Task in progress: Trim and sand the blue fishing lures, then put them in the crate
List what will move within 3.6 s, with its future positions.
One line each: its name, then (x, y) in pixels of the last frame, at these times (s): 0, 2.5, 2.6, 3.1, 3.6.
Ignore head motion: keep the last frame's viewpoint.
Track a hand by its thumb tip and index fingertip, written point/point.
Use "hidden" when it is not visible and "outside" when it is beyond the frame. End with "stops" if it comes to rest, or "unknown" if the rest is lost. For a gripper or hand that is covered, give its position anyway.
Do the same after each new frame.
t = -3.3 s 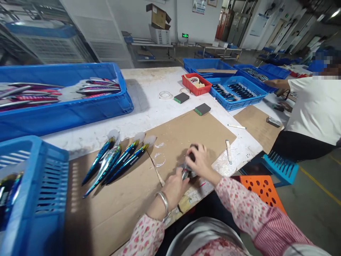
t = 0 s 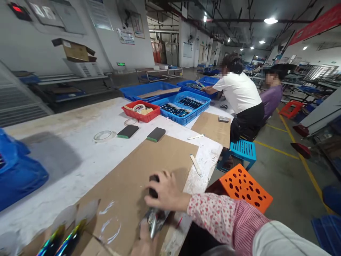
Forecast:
dark sanding sponge: (154, 186) (161, 180) (162, 183) (161, 193) (162, 181)
blue and silver fishing lure: (152, 230) hidden (154, 238) (155, 241) (153, 241)
right hand: (146, 197)/(146, 185) (152, 189)/(153, 181) (154, 189)/(154, 182) (155, 198)/(155, 191) (157, 193)/(156, 187)

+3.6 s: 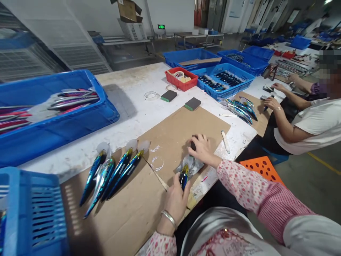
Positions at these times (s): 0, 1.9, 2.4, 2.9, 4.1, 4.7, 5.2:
dark sanding sponge: (194, 143) (185, 148) (191, 143) (197, 138) (175, 155) (185, 150) (175, 153)
blue and silver fishing lure: (183, 181) hidden hidden hidden (169, 185) stops
right hand: (189, 151)/(188, 146) (179, 157)/(181, 147) unknown

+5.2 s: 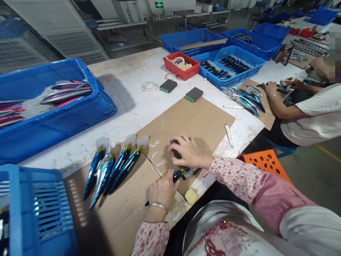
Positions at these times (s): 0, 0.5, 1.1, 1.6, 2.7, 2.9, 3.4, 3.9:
dark sanding sponge: (176, 149) (190, 142) (167, 153) (191, 140) (189, 150) (189, 142) (187, 146) (186, 153)
blue and silver fishing lure: (171, 181) (172, 180) (170, 181) (181, 177) stops
left hand: (174, 180)/(173, 174) (174, 180)/(173, 175) (173, 180)/(170, 175) (185, 177)/(181, 171) stops
right hand: (178, 157)/(175, 151) (180, 153)/(178, 148) (168, 158)/(166, 152) (187, 148)/(186, 142) (185, 152)/(184, 147) (186, 151)/(185, 146) (184, 154)/(183, 149) (184, 155)/(182, 149)

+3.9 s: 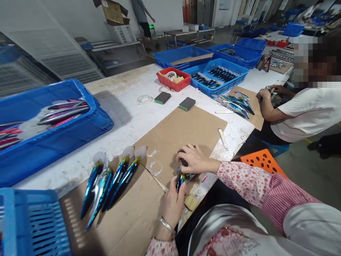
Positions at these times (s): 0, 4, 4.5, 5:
dark sanding sponge: (183, 159) (193, 143) stops
blue and silver fishing lure: (116, 178) (111, 179) (142, 179) (169, 179)
left hand: (183, 183)/(181, 178) (119, 187)/(120, 177) unknown
right hand: (181, 161)/(179, 156) (189, 145)/(189, 140) (186, 146)/(187, 140) (189, 146)/(189, 140)

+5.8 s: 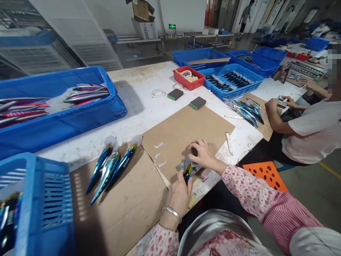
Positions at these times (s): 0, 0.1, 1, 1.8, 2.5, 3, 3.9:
dark sanding sponge: (194, 151) (194, 143) (202, 143) (194, 155) (192, 151) (197, 139) (189, 148)
blue and silver fishing lure: (186, 178) (186, 178) (194, 176) (187, 179) (185, 178) (184, 180) (174, 177)
left hand: (189, 178)/(184, 173) (189, 178)/(184, 173) (196, 182)/(191, 177) (189, 178)/(186, 172) (188, 178)/(184, 172) (186, 180)/(181, 173) (176, 180)/(177, 173)
right hand: (190, 153)/(189, 148) (190, 151)/(190, 147) (194, 152)/(196, 149) (190, 153)/(189, 149) (189, 154)/(187, 151) (194, 143)/(193, 139) (184, 156)/(182, 150)

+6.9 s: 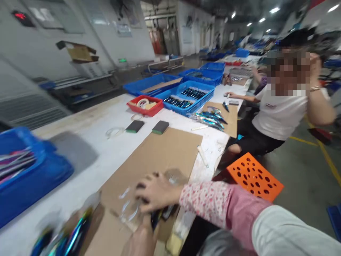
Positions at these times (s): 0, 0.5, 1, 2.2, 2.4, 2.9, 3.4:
dark sanding sponge: (143, 192) (164, 178) (158, 183) (169, 167) (170, 178) (165, 167) (173, 168)
blue and silver fishing lure: (154, 222) (156, 225) (154, 226) (163, 231) (164, 233) hidden hidden
left hand: (152, 226)/(152, 219) (156, 228)/(154, 219) (156, 228)/(154, 221) (172, 216)/(168, 202) (172, 217)/(168, 202) unknown
right hand: (143, 208)/(142, 195) (157, 194)/(155, 188) (155, 196)/(153, 189) (166, 179)/(165, 174) (165, 181)/(164, 176) (163, 182)/(162, 177) (168, 173)/(167, 168)

